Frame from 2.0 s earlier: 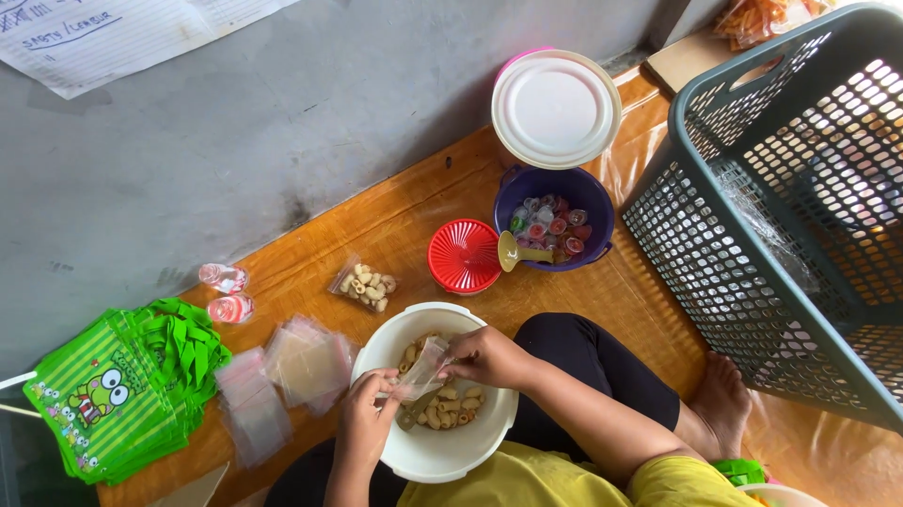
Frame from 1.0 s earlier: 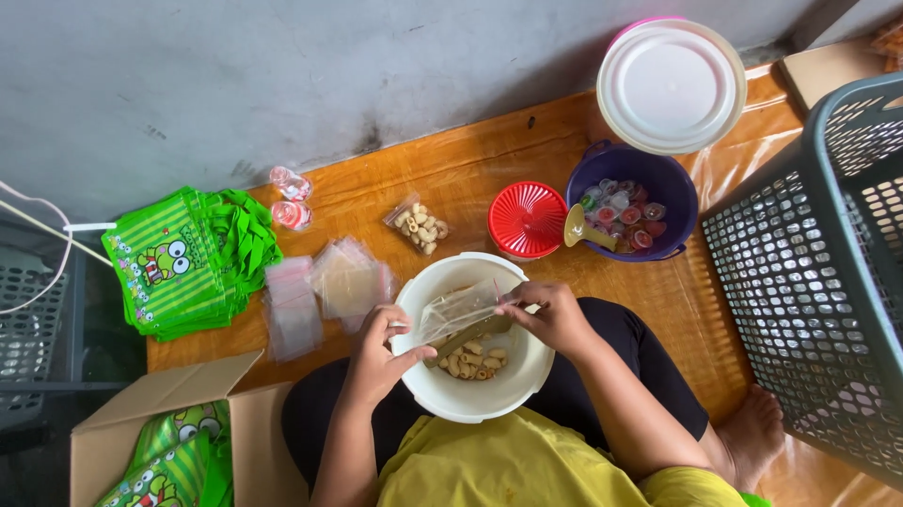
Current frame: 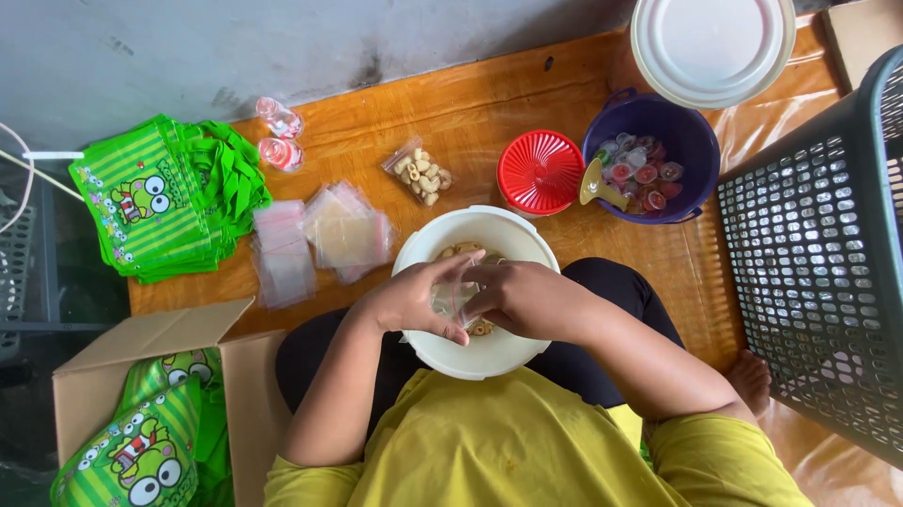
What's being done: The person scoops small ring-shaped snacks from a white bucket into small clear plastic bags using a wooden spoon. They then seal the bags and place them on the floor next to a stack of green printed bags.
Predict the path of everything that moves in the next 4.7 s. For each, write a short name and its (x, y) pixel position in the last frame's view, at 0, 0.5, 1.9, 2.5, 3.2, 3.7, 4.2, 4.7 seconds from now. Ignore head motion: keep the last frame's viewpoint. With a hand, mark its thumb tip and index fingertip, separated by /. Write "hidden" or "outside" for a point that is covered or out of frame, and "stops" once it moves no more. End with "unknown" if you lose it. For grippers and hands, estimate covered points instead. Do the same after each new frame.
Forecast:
small clear plastic bag: (453, 294) (397, 274) (414, 281) (416, 280) (415, 279) (422, 276) (440, 284) (431, 283)
olive-brown spoon: (462, 299) (462, 299) (468, 283) (479, 269) (485, 293) (549, 270) (535, 278) (520, 283)
left hand: (464, 350)/(480, 250) (406, 282)/(391, 232) (424, 280)/(399, 239) (429, 279)/(403, 239) (429, 280)/(403, 240) (444, 291)/(417, 241) (455, 309)/(434, 255) (452, 296)/(427, 255)
right hand: (481, 314)/(458, 319) (471, 257)/(463, 233) (461, 282)/(454, 288) (468, 279)/(466, 273) (471, 294)/(497, 291) (569, 241)/(557, 248) (536, 309)/(531, 296) (483, 328)/(492, 329)

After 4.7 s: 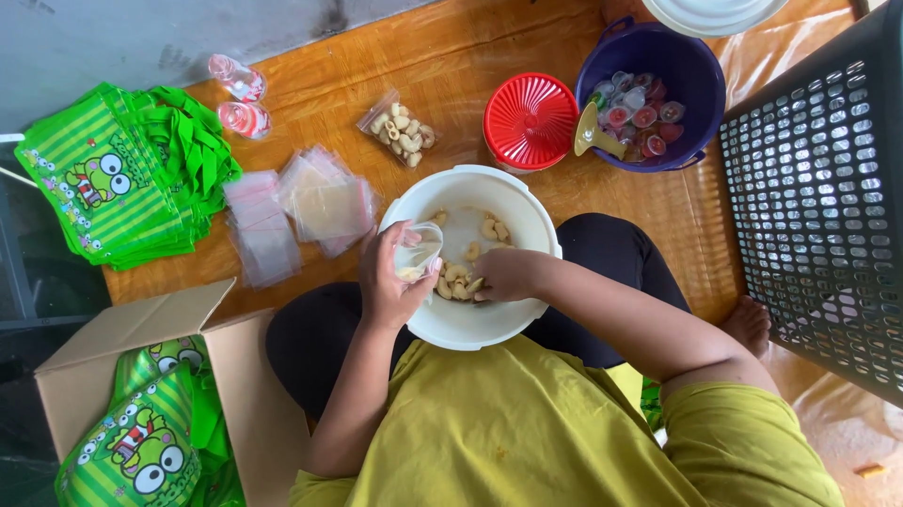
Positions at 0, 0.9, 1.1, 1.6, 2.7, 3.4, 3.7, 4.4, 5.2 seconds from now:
olive-brown spoon: (506, 253) (491, 260) (520, 257) (512, 256) (474, 276) (556, 230) (490, 266) (490, 264) (504, 262)
left hand: (440, 263)/(410, 222) (439, 265)/(407, 220) (433, 261)/(409, 222) (446, 278)/(416, 221) (445, 275)/(420, 223) (448, 283)/(417, 223) (447, 278)/(416, 230) (443, 271)/(411, 221) (427, 259)/(409, 220)
right hand: (476, 292)/(486, 292) (476, 236)/(485, 256) (532, 211)/(517, 235) (504, 267)/(501, 255) (463, 274)/(480, 278) (619, 186)/(573, 202) (509, 304)/(496, 272) (487, 269)/(504, 267) (521, 207)/(508, 232)

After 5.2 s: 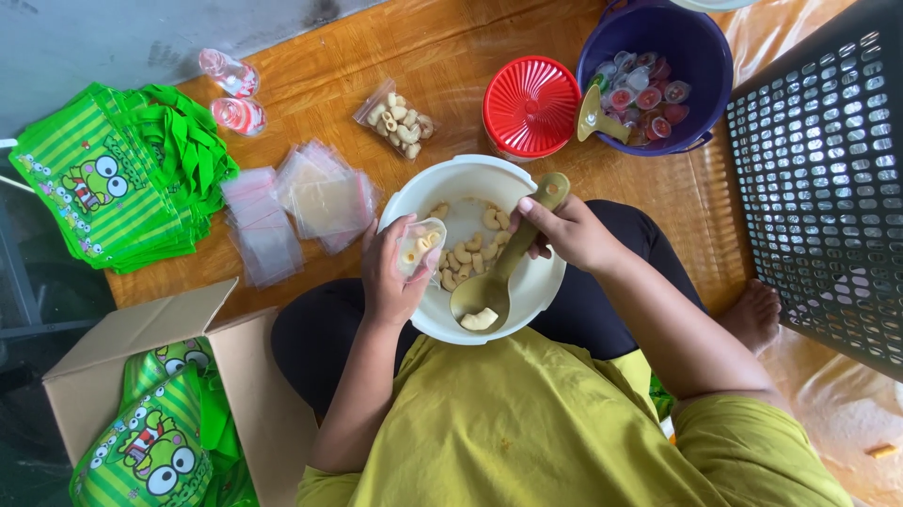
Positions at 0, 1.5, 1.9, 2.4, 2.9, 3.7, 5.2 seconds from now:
olive-brown spoon: (508, 258) (486, 249) (483, 267) (544, 232) (530, 242) (483, 271) (528, 237)
left hand: (430, 257)/(410, 218) (453, 269)/(415, 219) (451, 268)/(415, 219) (452, 275)/(412, 220) (453, 275)/(415, 223) (434, 253)/(432, 239) (450, 272)/(418, 228)
right hand: (523, 202)/(511, 227) (481, 263)/(486, 250) (464, 266)/(483, 266) (588, 182)/(559, 204) (559, 285)/(537, 257) (468, 287)/(479, 285) (553, 287)/(533, 243)

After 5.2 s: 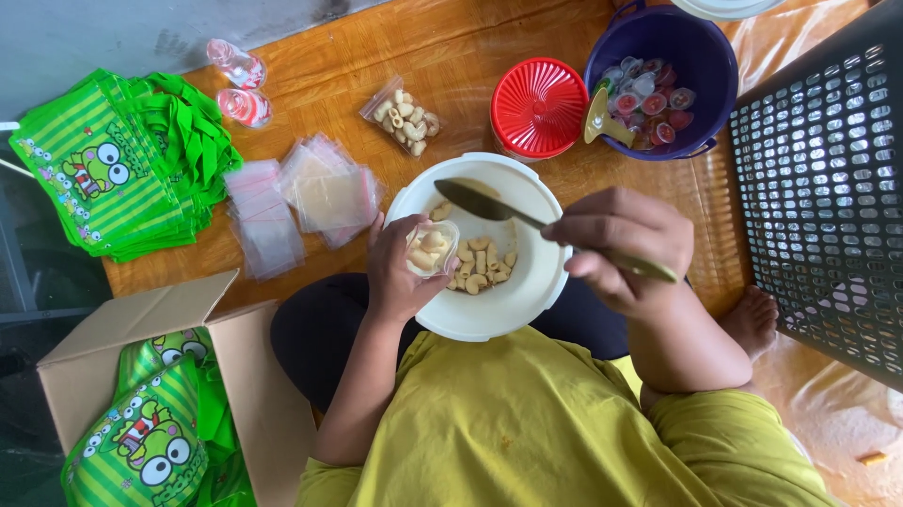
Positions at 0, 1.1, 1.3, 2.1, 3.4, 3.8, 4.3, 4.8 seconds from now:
olive-brown spoon: (543, 227) (494, 258) (502, 254) (540, 231) (524, 245) (560, 224) (536, 273) (499, 267)
right hand: (568, 277)/(546, 234) (474, 234)/(486, 253) (512, 197)/(502, 233) (558, 272)/(542, 243) (560, 188)/(530, 220) (606, 181)/(571, 207) (551, 268)/(539, 272) (497, 279)/(496, 271)

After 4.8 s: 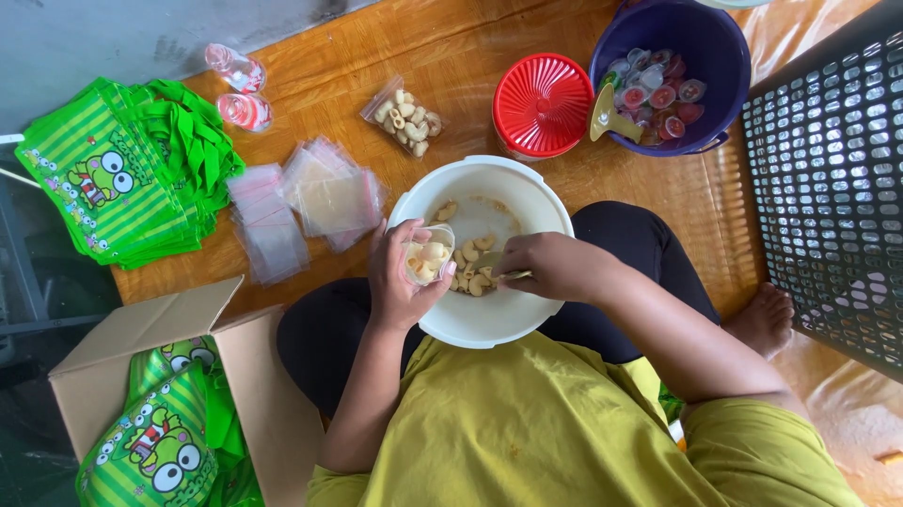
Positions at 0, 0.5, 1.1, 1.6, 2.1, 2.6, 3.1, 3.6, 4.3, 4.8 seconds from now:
olive-brown spoon: (504, 273) (498, 283) (586, 240) (540, 221) (517, 245) (502, 260) (587, 228) (541, 255) (500, 285) (507, 255)
left hand: (453, 269)/(420, 223) (454, 270)/(421, 222) (458, 269)/(419, 221) (457, 267)/(422, 225) (454, 264)/(425, 222) (454, 269)/(420, 219) (456, 275)/(417, 220) (458, 275)/(421, 225) (449, 253)/(441, 239) (454, 266)/(412, 221)
right hand: (501, 285)/(501, 277) (485, 287)/(486, 282) (655, 212)/(604, 224) (539, 240)/(529, 227) (496, 281)/(520, 279) (500, 212)/(498, 240) (667, 179)/(616, 210) (561, 289)/(542, 263) (490, 297)/(498, 298) (509, 200)/(502, 234)

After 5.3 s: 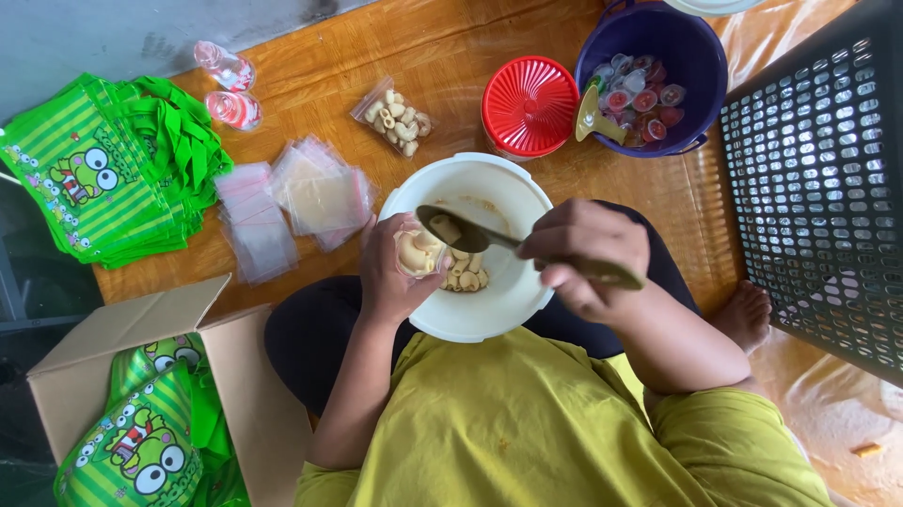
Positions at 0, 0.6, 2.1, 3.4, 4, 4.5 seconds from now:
olive-brown spoon: (515, 245) (474, 249) (484, 264) (501, 239) (485, 270) (498, 257)
right hand: (541, 278)/(517, 256) (474, 256)/(473, 252) (463, 265)/(484, 264) (500, 254)/(494, 251) (468, 272)/(490, 270) (528, 187)/(503, 227)

